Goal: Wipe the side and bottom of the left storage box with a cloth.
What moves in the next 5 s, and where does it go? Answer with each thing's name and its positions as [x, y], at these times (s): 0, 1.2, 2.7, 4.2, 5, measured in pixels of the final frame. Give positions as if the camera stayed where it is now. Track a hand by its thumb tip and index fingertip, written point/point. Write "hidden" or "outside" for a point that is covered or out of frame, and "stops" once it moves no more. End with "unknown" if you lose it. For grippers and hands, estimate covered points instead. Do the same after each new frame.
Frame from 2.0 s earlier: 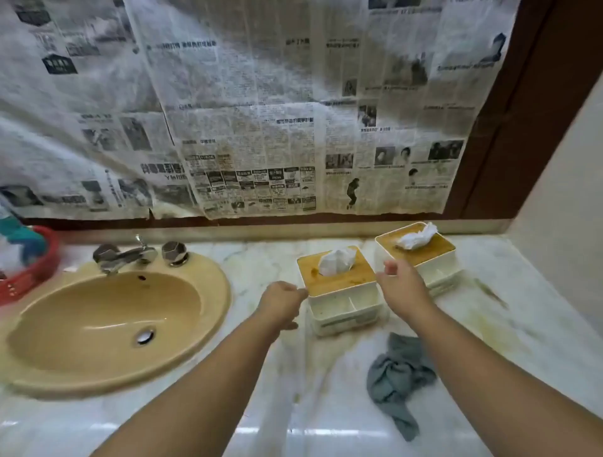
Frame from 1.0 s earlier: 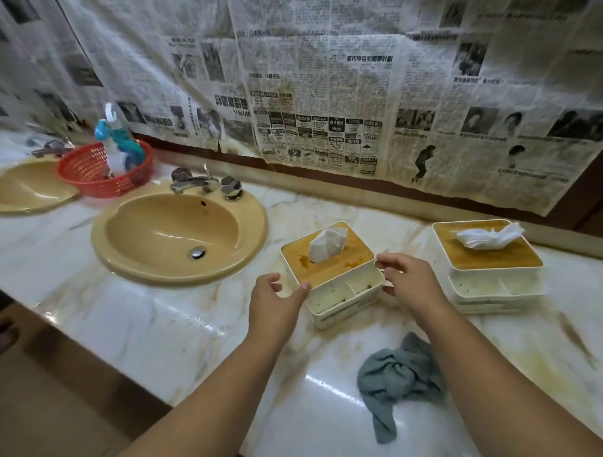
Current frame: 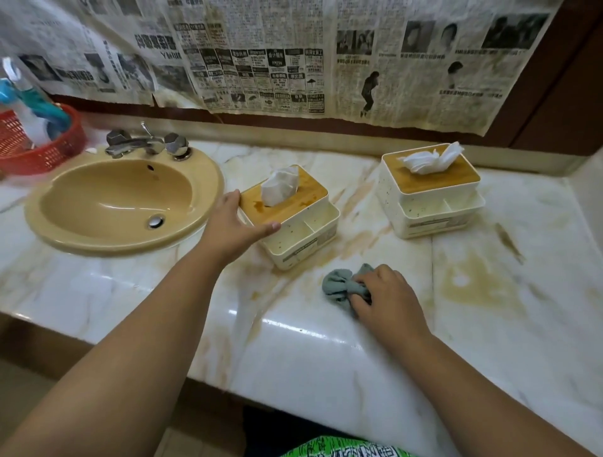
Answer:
white tissue storage box with wooden lid: [289, 214] [278, 211] [270, 208] stops
gray-green cloth: [345, 286] [313, 190] [292, 217] [301, 235] [294, 232]
left hand: [278, 223]/[238, 189] [278, 224]/[242, 189] [263, 231]/[243, 206] [267, 234]/[242, 211] [265, 233]/[241, 205]
right hand: [354, 294]/[354, 283] [321, 197]/[315, 187] [297, 230]/[288, 208] [298, 252]/[320, 235] [280, 251]/[272, 242]

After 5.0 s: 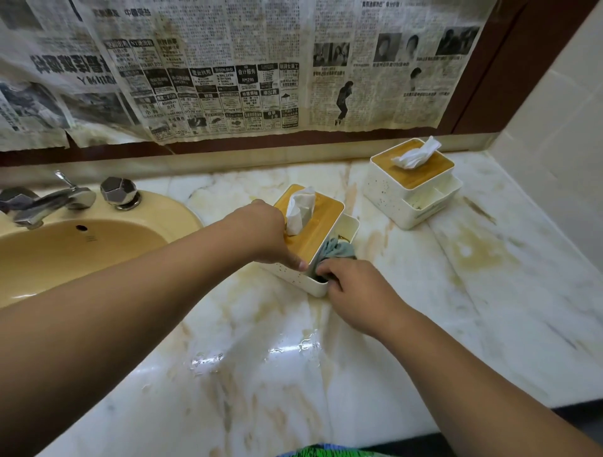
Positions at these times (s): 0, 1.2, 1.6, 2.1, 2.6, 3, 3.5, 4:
gray-green cloth: [334, 254] [322, 262] [321, 261] [325, 262] [322, 263] stops
left hand: [309, 265]/[268, 243] [305, 269]/[267, 227] [305, 266]/[267, 222] [303, 266]/[265, 219] [311, 261]/[266, 219] [316, 261]/[275, 210] [311, 259]/[270, 199] [312, 260]/[268, 198]
right hand: [333, 278]/[314, 272] [336, 270]/[322, 261] [330, 269]/[327, 277] [326, 267]/[332, 252] [329, 250]/[340, 248] [313, 259]/[322, 255] [324, 268]/[329, 266] [321, 265]/[327, 266]

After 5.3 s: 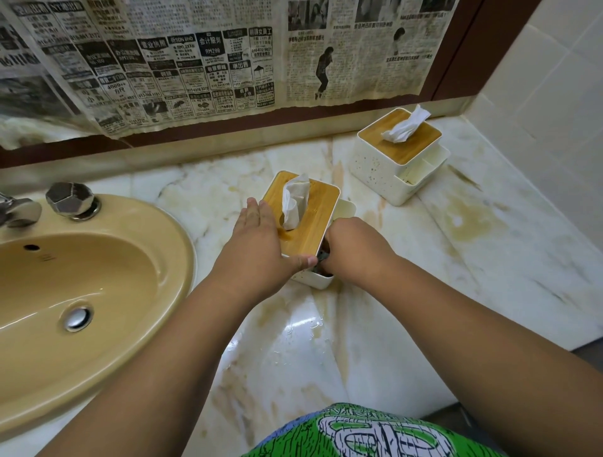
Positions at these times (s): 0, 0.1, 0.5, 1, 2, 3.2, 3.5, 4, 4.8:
gray-green cloth: [322, 257] [323, 257] [322, 258] [324, 256] [355, 204] [342, 216] [340, 218] [343, 210] [337, 219]
left hand: [316, 256]/[261, 196] [316, 256]/[260, 195] [316, 256]/[260, 195] [315, 257]/[262, 196] [316, 257]/[262, 194] [316, 261]/[265, 208] [316, 260]/[268, 207] [320, 259]/[259, 198] [320, 259]/[263, 197]
right hand: [324, 263]/[337, 258] [328, 261]/[336, 259] [333, 249]/[331, 251] [328, 261]/[339, 256] [366, 198]/[368, 193] [358, 244]/[344, 215] [360, 240]/[338, 220] [363, 241]/[335, 225] [342, 215]/[344, 217]

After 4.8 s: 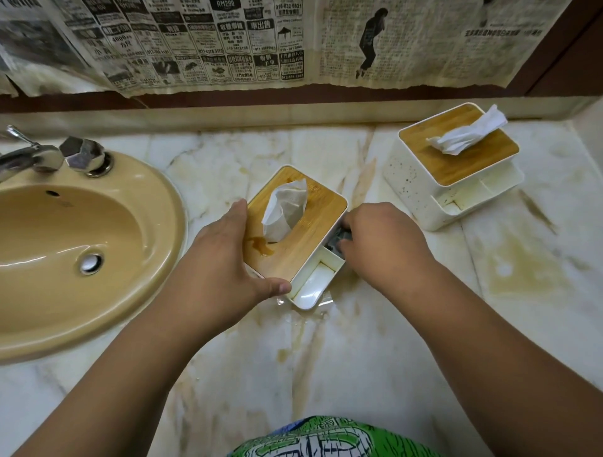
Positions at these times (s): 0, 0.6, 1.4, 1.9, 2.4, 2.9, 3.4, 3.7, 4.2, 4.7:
white tissue storage box with wooden lid: [292, 234] [293, 234] [293, 239] [293, 242] [292, 246] [282, 260] [299, 274] [301, 294] [305, 280] [303, 276]
gray-green cloth: [338, 237] [335, 239] [337, 240] [336, 242] [341, 245] [329, 259] [366, 248] [350, 275] [332, 291] [308, 298]
left hand: [293, 288]/[249, 199] [293, 290]/[248, 196] [291, 285]/[249, 200] [291, 286]/[242, 198] [293, 289]/[238, 203] [273, 266]/[246, 267] [279, 294]/[254, 255] [316, 274]/[312, 206] [313, 243]/[318, 229] [312, 243]/[317, 228]
right hand: [345, 234]/[347, 237] [352, 238]/[359, 244] [336, 236]/[349, 239] [348, 239]/[346, 243] [351, 220]/[361, 218] [321, 261]/[320, 242] [379, 237]/[375, 212] [342, 276]/[348, 252] [337, 303]/[331, 278] [316, 315]/[308, 285]

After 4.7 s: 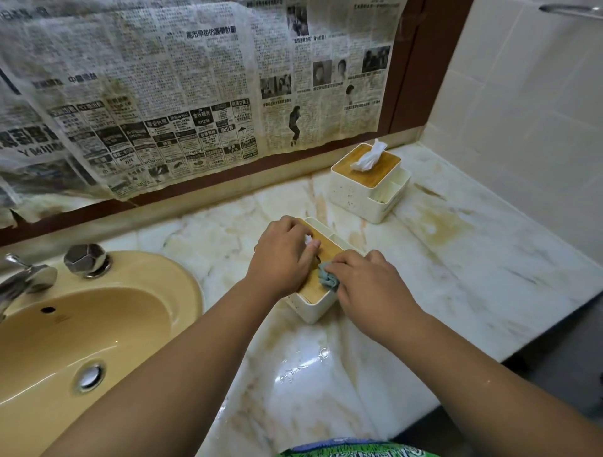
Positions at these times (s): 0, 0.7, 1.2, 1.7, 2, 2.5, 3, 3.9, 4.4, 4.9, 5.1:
white tissue storage box with wooden lid: [316, 269] [317, 268] [322, 264] [323, 266] [325, 265] [326, 263] stops
gray-green cloth: [328, 276] [323, 291] [308, 304] [378, 281] [367, 270] [338, 319] [351, 295] [363, 273] [361, 273] [358, 295] [375, 265]
left hand: [315, 240]/[311, 235] [315, 241]/[312, 235] [315, 242]/[310, 236] [316, 241]/[312, 234] [326, 245]/[312, 235] stops
right hand: [338, 283]/[324, 269] [339, 307]/[323, 282] [323, 320]/[305, 296] [385, 275]/[384, 264] [365, 277]/[369, 255] [329, 321]/[337, 294] [350, 289]/[348, 297] [363, 264]/[360, 271] [358, 264]/[355, 273] [351, 284]/[357, 291] [369, 267]/[373, 270]

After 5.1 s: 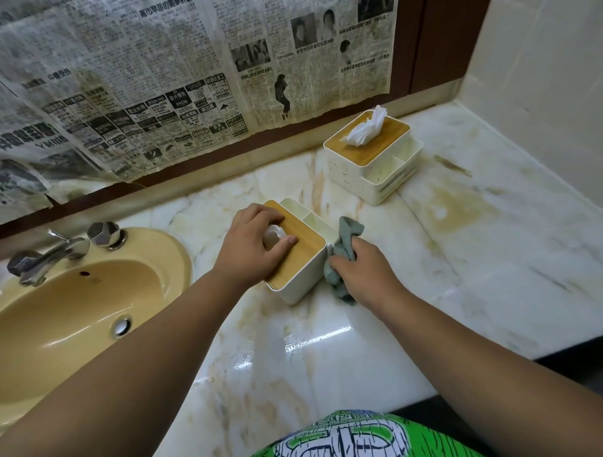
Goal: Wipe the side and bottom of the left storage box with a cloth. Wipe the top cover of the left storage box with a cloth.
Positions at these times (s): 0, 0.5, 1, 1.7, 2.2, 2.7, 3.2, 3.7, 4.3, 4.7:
white tissue storage box with wooden lid: [296, 250] [294, 248] [297, 246] [296, 246] [296, 245] [295, 247] [295, 248] [296, 249] [282, 250] [274, 237]
gray-green cloth: [342, 256] [342, 258] [320, 298] [303, 316] [317, 298] [324, 307] [332, 274] [340, 327] [336, 320] [336, 320]
left hand: [292, 237]/[282, 218] [292, 235]/[284, 217] [294, 235]/[283, 217] [293, 235]/[282, 218] [293, 237]/[283, 219] [293, 236]/[282, 219] [293, 236]/[282, 219] [293, 234]/[283, 216] [229, 207]/[238, 210] [228, 219]/[236, 231]
right hand: [336, 258]/[338, 263] [336, 259]/[345, 266] [305, 292]/[329, 293] [288, 295]/[301, 301] [302, 277]/[311, 284] [305, 287]/[310, 290] [328, 251]/[327, 263] [325, 307]/[347, 307] [305, 264]/[318, 256] [302, 240]/[305, 234]

